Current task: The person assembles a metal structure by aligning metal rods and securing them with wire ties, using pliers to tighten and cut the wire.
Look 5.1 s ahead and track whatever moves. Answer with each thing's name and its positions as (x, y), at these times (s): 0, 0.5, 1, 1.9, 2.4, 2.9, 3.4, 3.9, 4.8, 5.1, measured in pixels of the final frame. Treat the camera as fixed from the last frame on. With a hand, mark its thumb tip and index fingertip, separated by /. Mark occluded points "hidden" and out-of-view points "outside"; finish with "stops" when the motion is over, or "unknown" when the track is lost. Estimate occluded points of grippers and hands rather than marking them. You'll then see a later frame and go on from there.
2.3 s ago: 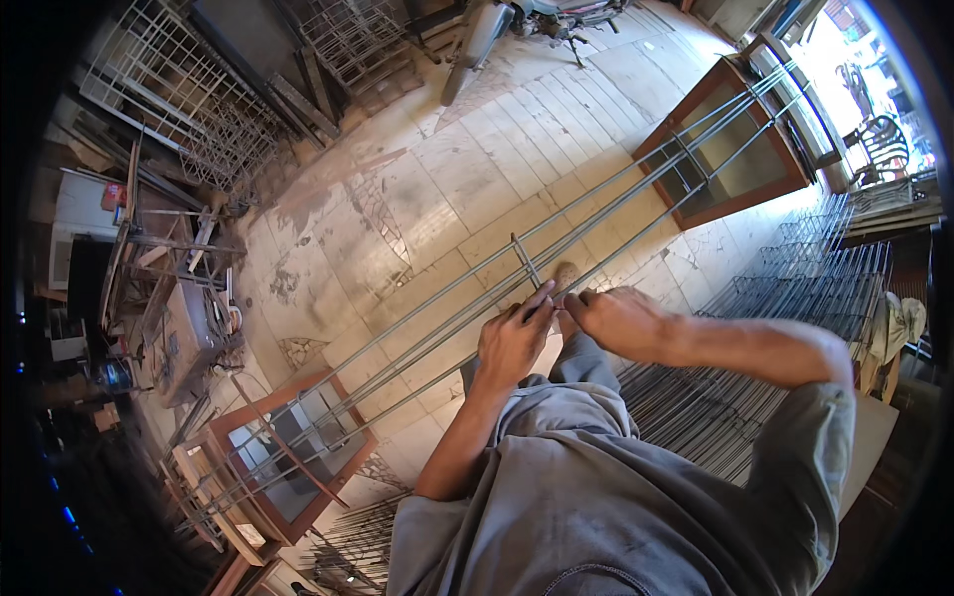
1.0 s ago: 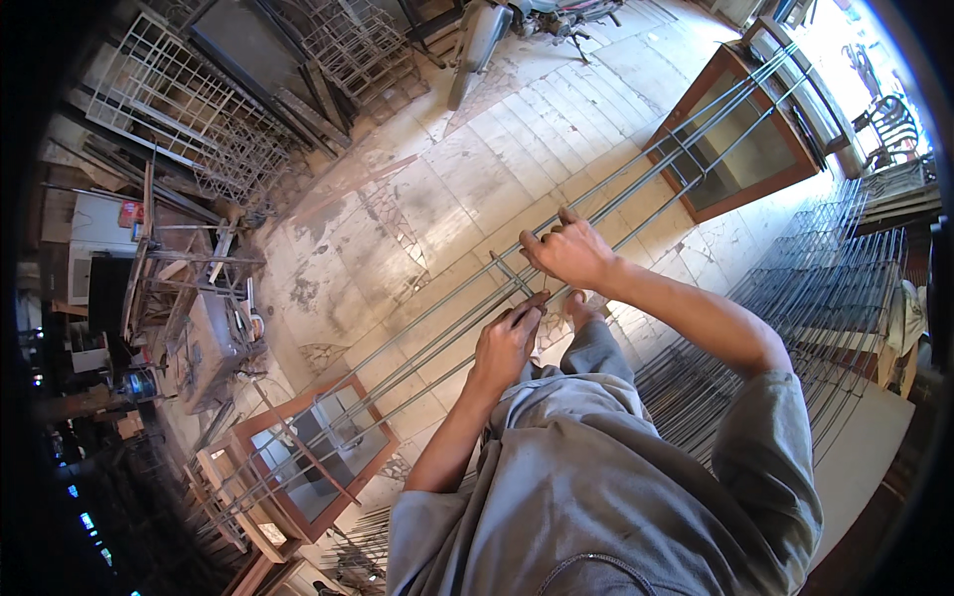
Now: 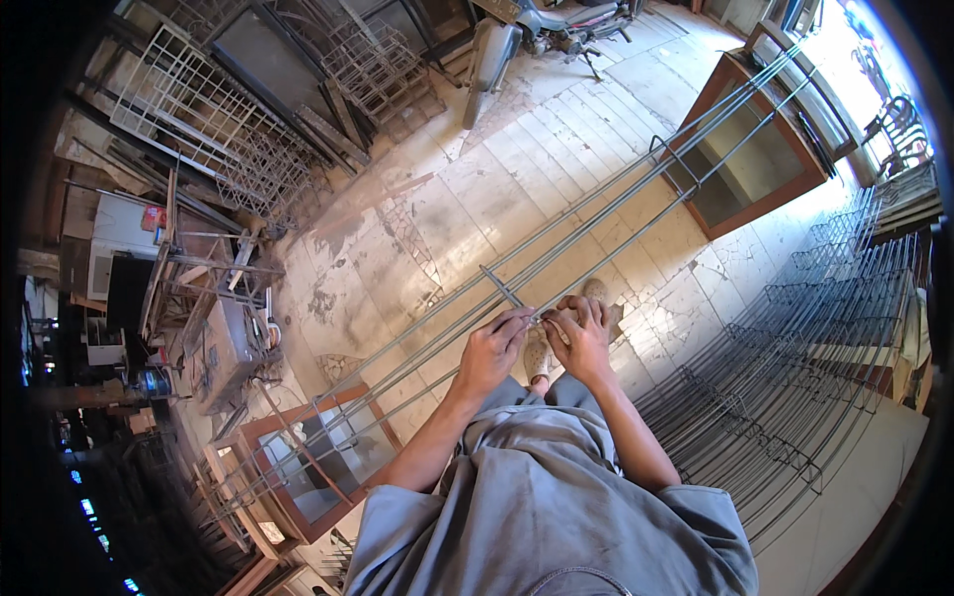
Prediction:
long steel rod frame with rectangular stirrups: (510, 295) (512, 295) (534, 283) (527, 279) (530, 283) (535, 266) (562, 241) (585, 232) (580, 213) (594, 222)
thin tie wire: (537, 316) (536, 315) (526, 340) (528, 305) (529, 310) (529, 303) hidden hidden hidden hidden
left hand: (522, 327)/(527, 321) (524, 327)/(530, 317) (533, 325)/(536, 312) (526, 307)/(526, 304) (526, 304)/(524, 298) (525, 305)/(528, 292) (525, 333)/(518, 322) (503, 353)/(477, 349) (441, 373)/(444, 372) (460, 374)/(462, 367)
right hand: (551, 326)/(550, 317) (555, 333)/(542, 317) (532, 371)/(525, 355) (539, 320)/(541, 302) (544, 334)/(538, 316) (520, 337)/(525, 321) (690, 304)/(693, 303) (818, 199)/(823, 194) (816, 174)/(815, 158) (821, 160)/(820, 160)

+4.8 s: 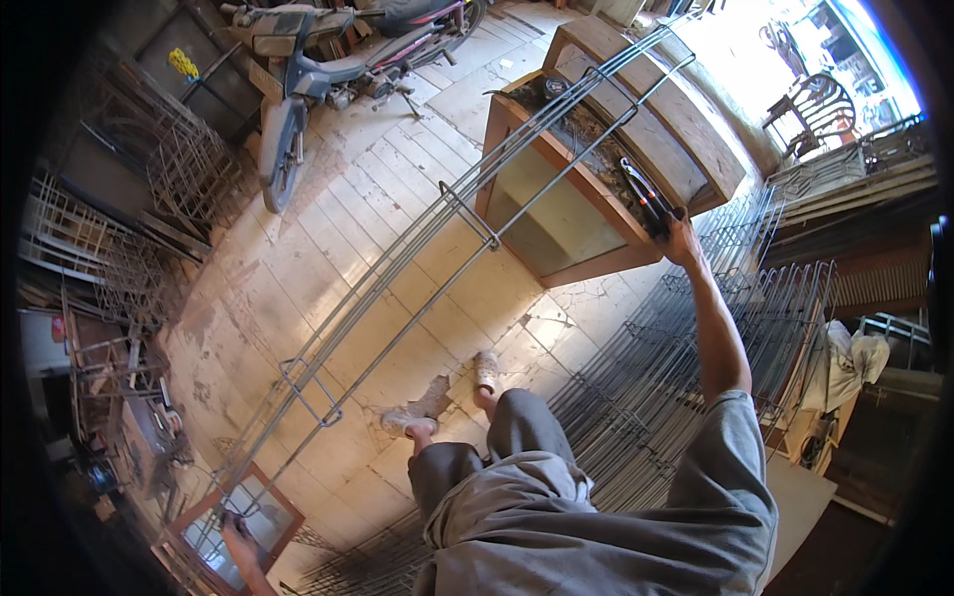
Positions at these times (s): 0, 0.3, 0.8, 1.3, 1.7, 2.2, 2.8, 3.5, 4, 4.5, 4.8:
long pliers with black and orange handles: (644, 195) (654, 199) (624, 322) (217, 541) (206, 547) (209, 542) (212, 530) (217, 535) (227, 524) (235, 515) (232, 523)
long steel rod frame with rectangular stirrups: (373, 305) (380, 320) (297, 414) (271, 455) (271, 455) (271, 455) (271, 455) (280, 440) (293, 429) (299, 426) (296, 409)
left hand: (234, 518)/(235, 517) (235, 526)/(236, 522) (251, 519)/(248, 506) (269, 541)/(279, 532) (260, 515)/(276, 509) (267, 542)/(245, 528) (255, 508)/(232, 493) (266, 506)/(256, 497) (266, 494)/(266, 491) (267, 496)/(266, 492) (271, 500)/(252, 479)
right hand: (658, 235)/(660, 210) (675, 206)/(676, 202) (659, 324)/(649, 323) (274, 549)/(264, 538) (243, 553)/(233, 542) (241, 545)/(231, 535) (230, 535)/(213, 532) (244, 545)/(213, 515) (235, 524)/(245, 499) (244, 511)/(251, 486) (241, 523)/(243, 502)

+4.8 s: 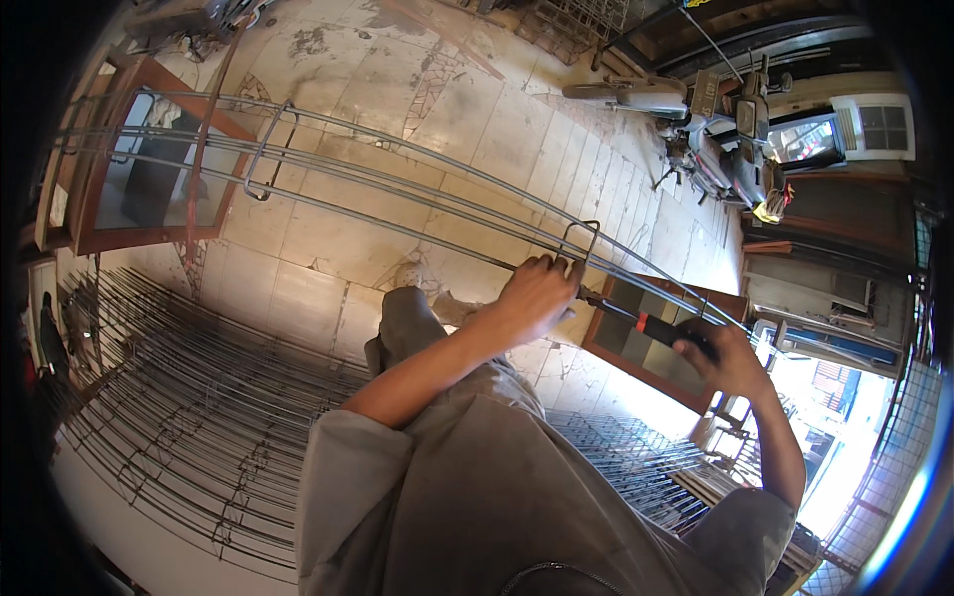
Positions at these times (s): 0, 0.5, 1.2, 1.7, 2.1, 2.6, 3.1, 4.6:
long pliers with black and orange handles: (644, 323) (654, 337) (652, 342) (629, 346) (632, 354) (606, 378) (553, 426) (507, 242)
left hand: (572, 310)/(576, 272) (650, 344)/(668, 316) (644, 351)/(663, 323) (626, 364)/(664, 330) (635, 369)/(656, 353) (592, 418)/(621, 356) (494, 371)/(494, 342) (190, 219)/(200, 225)
right hand: (678, 346)/(686, 335) (678, 379)/(694, 332) (669, 384)/(689, 344) (656, 364)/(650, 389) (647, 410)/(679, 361) (622, 422)/(602, 437) (570, 477)/(544, 454) (472, 294)/(534, 267)

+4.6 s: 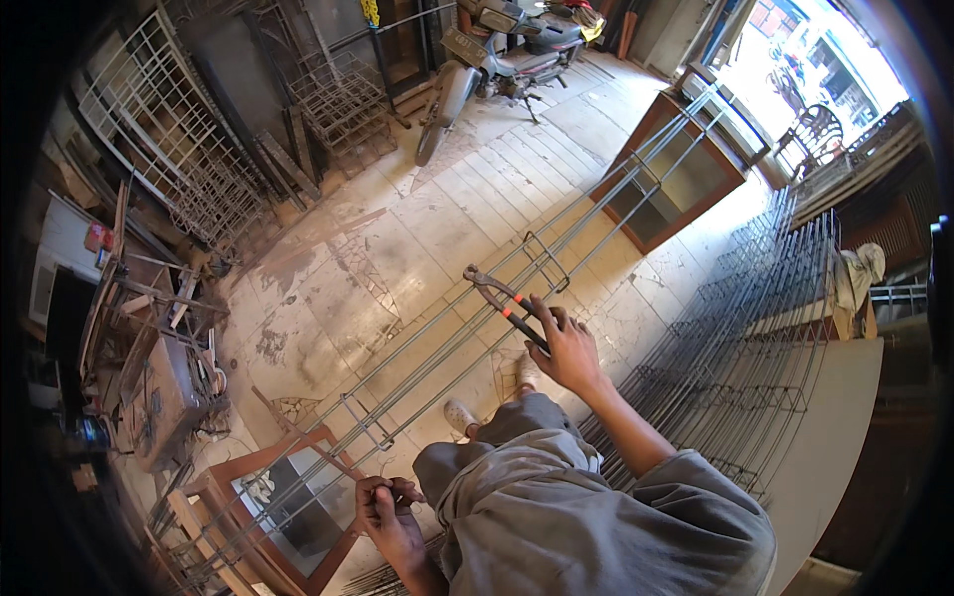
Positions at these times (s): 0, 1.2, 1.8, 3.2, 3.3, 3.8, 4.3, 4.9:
long pliers with black and orange handles: (510, 305) (538, 317) stops
long steel rod frame with rectangular stirrups: (477, 313) (477, 313) (477, 313) (642, 165) (642, 166) (646, 163) (654, 144) (660, 136)
left hand: (378, 486)/(384, 484) (702, 336)/(698, 352) (737, 186)/(732, 189) (712, 128)/(708, 132) (712, 128)/(708, 131) (716, 119)/(712, 120) (714, 88)/(708, 83) (750, 142)/(750, 150)
right hand: (532, 346)/(536, 296) (736, 290)/(738, 279) (770, 250)/(767, 249) (713, 92)/(707, 87) (712, 92)/(706, 87) (734, 111)/(733, 119) (762, 103)/(757, 104) (765, 164)/(759, 169)

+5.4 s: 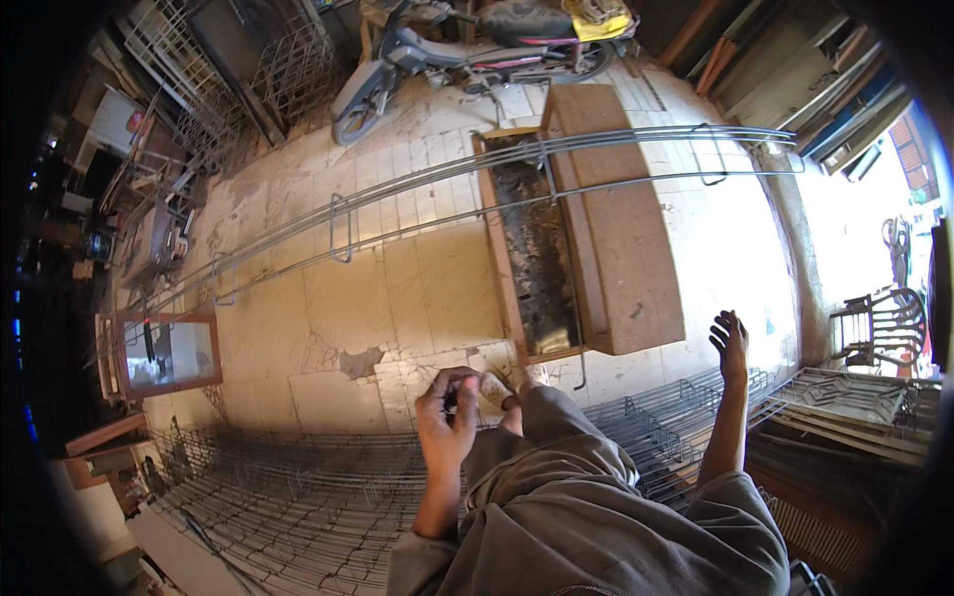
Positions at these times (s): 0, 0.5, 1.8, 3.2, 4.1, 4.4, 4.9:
long steel rod frame with rectangular stirrups: (388, 209) (388, 209) (440, 213) (487, 193) (445, 222) stops
left hand: (470, 377)/(474, 379) (556, 259)/(548, 256) (508, 162)/(498, 144) (517, 210)/(513, 180) (507, 158)/(498, 155) (505, 158)/(496, 158) (500, 160)/(493, 161)
right hand: (734, 313)/(722, 313) (796, 215)/(791, 207) (791, 168)/(786, 162) (791, 170)/(785, 163) (793, 173)/(794, 182) (794, 174)/(796, 183) (800, 170)/(801, 183)

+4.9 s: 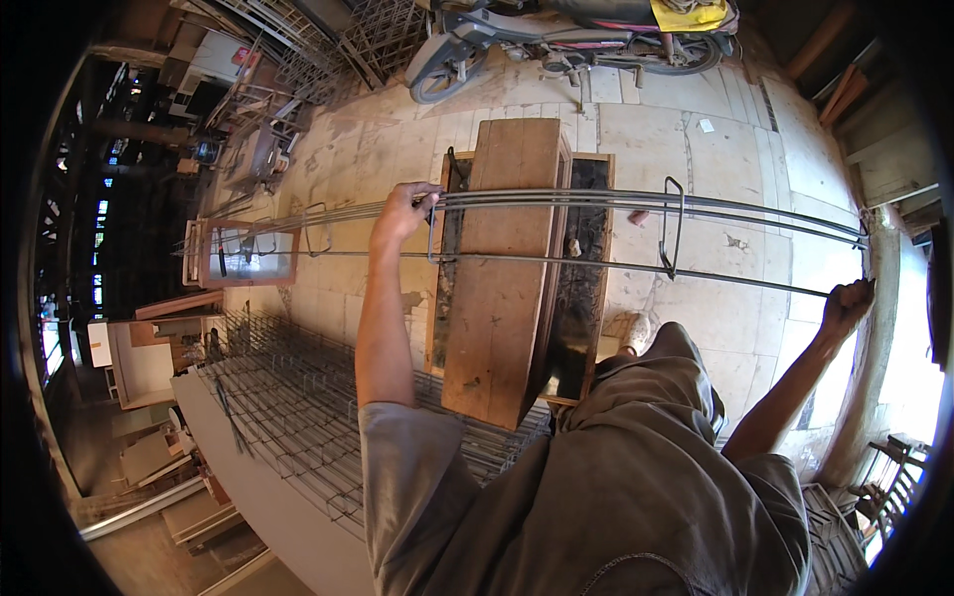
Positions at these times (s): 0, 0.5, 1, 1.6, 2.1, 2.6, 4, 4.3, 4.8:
left hand: (436, 195)/(438, 192) (438, 195)/(437, 190) (429, 200)/(428, 190) (428, 200)/(430, 184) (428, 203)/(429, 187) (426, 205)/(425, 188) (432, 216)/(426, 219) (430, 219)/(429, 223) (421, 228)/(421, 231)
right hand: (868, 282)/(861, 302) (869, 282)/(860, 301) (863, 289)/(858, 273) (864, 288)/(853, 275) (862, 283)/(850, 277) (862, 287)/(845, 277) (863, 279)/(843, 295) (863, 277)/(844, 293) (864, 279)/(852, 288)

